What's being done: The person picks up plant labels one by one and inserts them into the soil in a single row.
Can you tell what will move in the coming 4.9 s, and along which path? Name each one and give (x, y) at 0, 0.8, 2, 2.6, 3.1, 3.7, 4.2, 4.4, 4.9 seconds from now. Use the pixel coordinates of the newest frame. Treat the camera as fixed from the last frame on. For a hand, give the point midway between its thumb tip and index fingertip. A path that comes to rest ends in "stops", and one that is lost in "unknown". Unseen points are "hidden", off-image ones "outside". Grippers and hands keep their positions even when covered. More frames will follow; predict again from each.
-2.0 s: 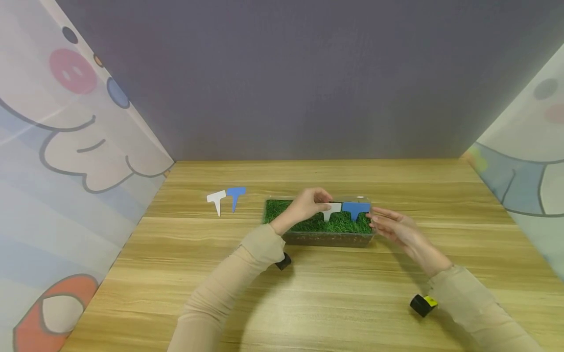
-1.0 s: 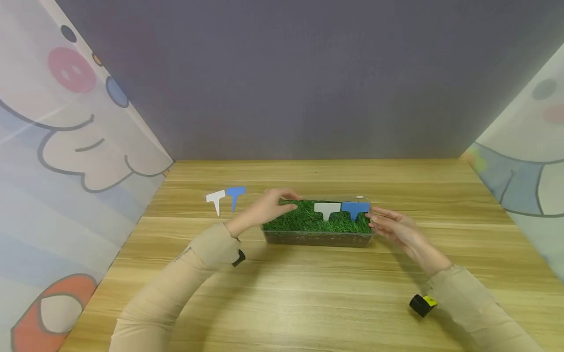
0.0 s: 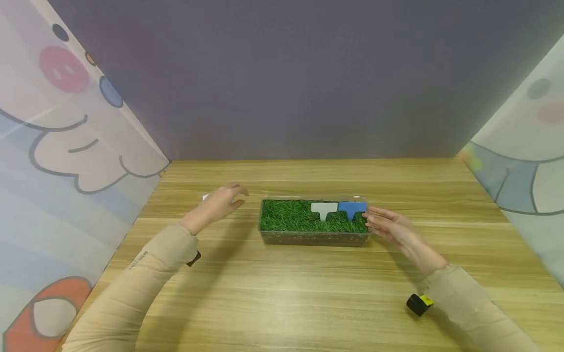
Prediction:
left hand: (243, 201) (215, 199) (211, 197) (209, 199) (209, 201) (207, 203) (207, 202) (205, 201) (194, 199)

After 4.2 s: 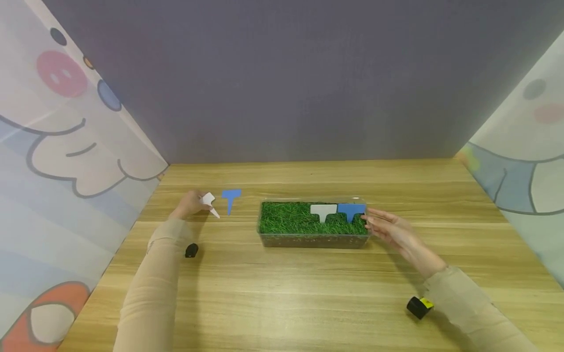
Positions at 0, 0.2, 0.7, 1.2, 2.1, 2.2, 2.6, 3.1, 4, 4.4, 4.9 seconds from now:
white T-shaped plant label: (207, 201) (207, 202) (203, 203) (201, 201) (209, 190) (212, 189) (223, 185) (244, 182) (277, 190) (287, 195) (291, 200)
left hand: (206, 205) (204, 204) (193, 201) (191, 198) (200, 186) (202, 184) (214, 179) (237, 177) (274, 185) (285, 191) (290, 196)

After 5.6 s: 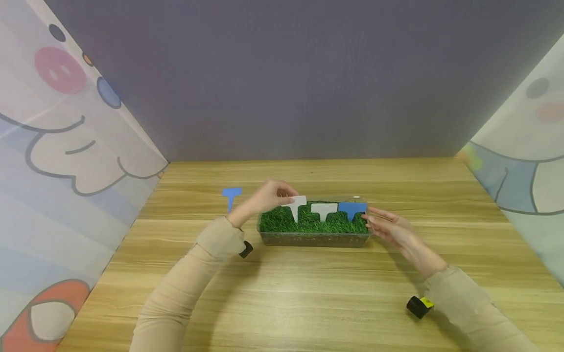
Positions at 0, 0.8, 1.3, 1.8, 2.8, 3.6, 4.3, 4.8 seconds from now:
left hand: (295, 201) (298, 203) (298, 205) (298, 207) (299, 207) (293, 202) (267, 195) (249, 192)

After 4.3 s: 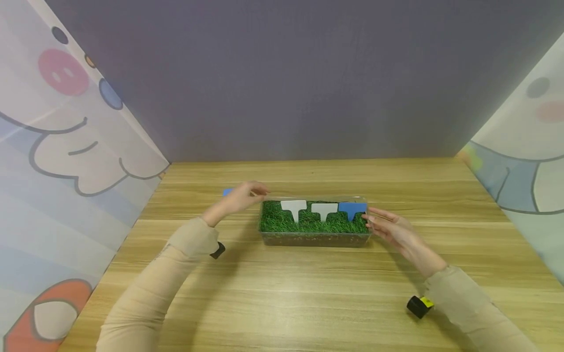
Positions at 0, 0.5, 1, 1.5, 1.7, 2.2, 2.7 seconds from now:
left hand: (267, 195) (249, 193) (238, 192) (233, 194) (234, 192) (232, 192) (229, 195)

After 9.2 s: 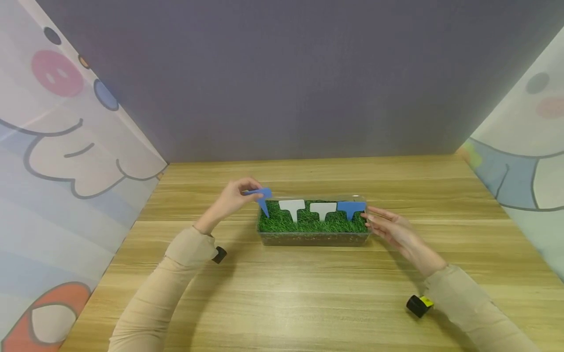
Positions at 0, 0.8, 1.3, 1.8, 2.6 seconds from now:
blue T-shaped plant label: (260, 198) (266, 206) (269, 208) stops
left hand: (260, 195) (268, 206) (270, 209) stops

